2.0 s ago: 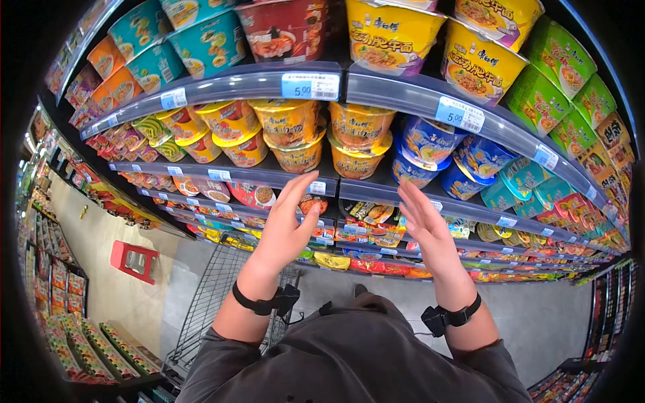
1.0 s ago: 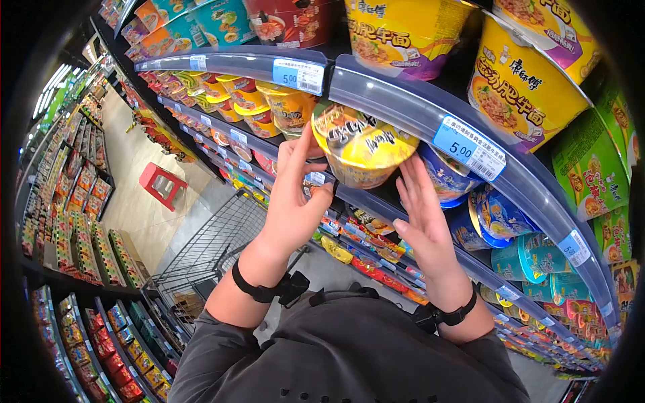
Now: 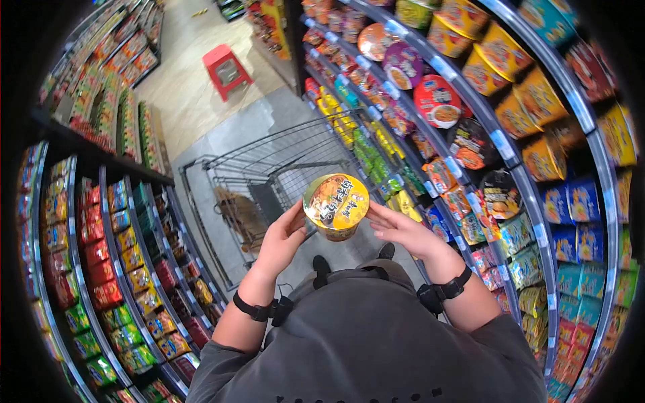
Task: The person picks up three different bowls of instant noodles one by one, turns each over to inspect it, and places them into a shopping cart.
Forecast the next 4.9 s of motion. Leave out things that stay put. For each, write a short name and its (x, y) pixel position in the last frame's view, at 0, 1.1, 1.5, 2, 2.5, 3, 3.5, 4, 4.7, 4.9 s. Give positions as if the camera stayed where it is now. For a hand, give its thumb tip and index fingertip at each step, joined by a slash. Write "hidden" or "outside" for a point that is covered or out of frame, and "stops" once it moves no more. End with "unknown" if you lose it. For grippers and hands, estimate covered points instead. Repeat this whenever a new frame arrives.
yellow instant noodle bowl: (337, 205) (310, 213) stops
left hand: (304, 231)/(303, 200) (299, 220)/(302, 224) (298, 226)/(301, 230) (285, 202)/(285, 201) (268, 224)/(271, 215) (325, 208)/(332, 196) (467, 218)/(474, 208) (542, 224)/(555, 211) (574, 190)/(582, 178) (576, 190)/(581, 182)
right hand: (376, 234)/(367, 201) (315, 206)/(316, 211) (311, 208)/(310, 212) (333, 177)/(330, 180) (401, 229)/(394, 224) (454, 276)/(448, 265) (512, 314)/(517, 299) (558, 293)/(573, 271) (577, 241)/(592, 227) (576, 241)/(592, 225)

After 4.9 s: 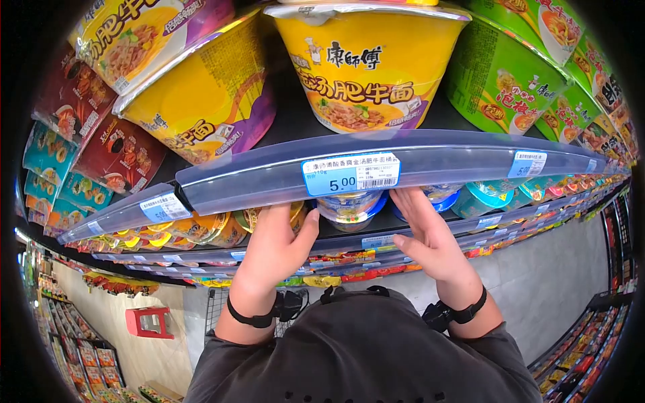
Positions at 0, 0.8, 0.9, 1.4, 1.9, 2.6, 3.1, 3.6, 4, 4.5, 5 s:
blue instant noodle bowl: (349, 204) (342, 302) (341, 323) (322, 383) outside outside (268, 385) (279, 379) stops
left hand: (312, 213)/(308, 184) (318, 354)/(290, 332) (327, 369)/(301, 349) outside/(294, 398) outside outside (271, 394)/(273, 390) (283, 389)/(284, 388) (257, 394)/(257, 390) outside outside
right hand: (397, 242)/(401, 172) (426, 319)/(393, 272) (419, 325)/(384, 288) (382, 365)/(342, 351) outside outside (265, 379)/(266, 379) (275, 374)/(280, 373) (258, 365)/(261, 361) (274, 376)/(272, 369) (322, 389)/(317, 379)

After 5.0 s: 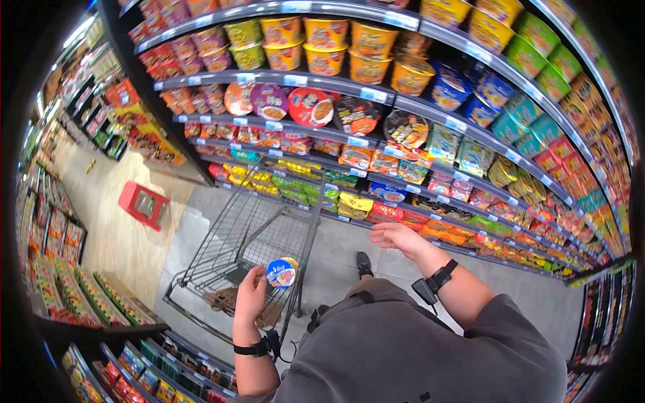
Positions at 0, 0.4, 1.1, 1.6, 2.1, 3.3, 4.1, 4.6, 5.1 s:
blue instant noodle bowl: (494, 90) (494, 90) (494, 90) (494, 90) (495, 97) (476, 165) (280, 287) (274, 295) (263, 277)
left hand: (264, 279)/(263, 267) (319, 241)/(318, 228) (467, 158)/(470, 147) (487, 95)/(487, 78) (484, 90)/(484, 78) (466, 171)/(467, 152) (270, 310)/(255, 295) (269, 309)/(265, 305) (256, 287)/(256, 290)
right hand: (381, 233)/(373, 229) (434, 230)/(423, 224) (520, 196)/(515, 181) (519, 135)/(522, 110) (509, 121)/(513, 100) (494, 199)/(486, 170) (318, 275)/(300, 269) (286, 281)/(282, 277) (272, 263)/(269, 267)

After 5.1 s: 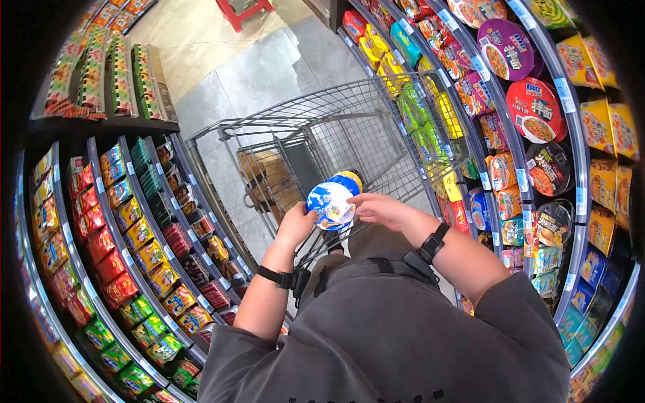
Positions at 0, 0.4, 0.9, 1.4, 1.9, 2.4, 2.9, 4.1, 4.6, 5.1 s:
blue instant noodle bowl: (583, 297) (583, 297) (583, 297) (583, 297) (583, 297) (583, 297) (583, 297) (585, 300) (572, 319) (542, 316)
left hand: (314, 211)/(308, 206) (322, 204)/(313, 200) (316, 212)/(308, 200) (290, 252)/(290, 235) (355, 264)/(358, 246) (495, 281)/(502, 269) (549, 302)/(558, 294) (576, 307)/(594, 292) (557, 336)/(578, 317) (531, 339)/(551, 320)
right hand: (357, 210)/(346, 202) (357, 210)/(347, 202) (364, 205)/(357, 197) (432, 256)/(425, 243) (467, 306)/(465, 293) (503, 340)/(506, 328) (524, 346)/(530, 332) (568, 326)/(582, 314) (554, 347)/(568, 329) (525, 341)/(545, 322)

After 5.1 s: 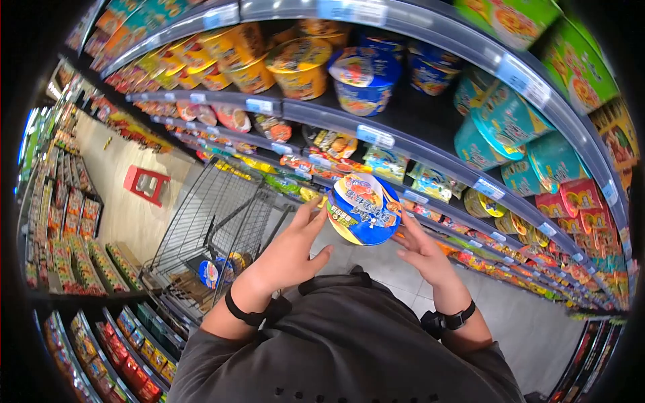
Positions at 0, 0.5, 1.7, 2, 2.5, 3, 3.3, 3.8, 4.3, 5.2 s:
blue instant noodle bowl: (364, 209) (209, 247) (224, 231) (244, 235) (258, 246) (240, 239) stops
left hand: (328, 250)/(328, 202) (193, 289)/(176, 253) (206, 231)/(209, 235) (230, 234)/(234, 241) (239, 238)/(241, 247) (208, 227)/(209, 226) (173, 253)/(174, 246) (160, 279)/(160, 271) (169, 242)/(171, 231) (293, 177)/(300, 158)
right hand: (399, 255)/(400, 206) (238, 271)/(227, 236) (219, 224)/(220, 225) (230, 227)/(232, 229) (250, 238)/(253, 241) (222, 227)/(234, 223) (212, 223)/(217, 223) (237, 250)/(237, 247) (284, 259)/(283, 251) (438, 239)/(430, 219)

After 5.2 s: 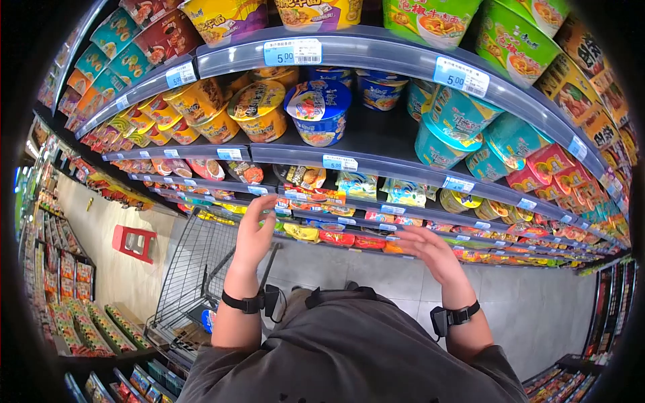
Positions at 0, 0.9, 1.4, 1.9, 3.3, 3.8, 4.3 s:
blue instant noodle bowl: (319, 112) (321, 119) (331, 120) (299, 204) (181, 316) (203, 286) (219, 283)
left hand: (271, 215)/(274, 197) (291, 138)/(286, 101) (297, 152)/(292, 105) (274, 243)/(264, 201) (176, 338)/(171, 324) (193, 293)/(195, 290) (217, 289)/(219, 290)

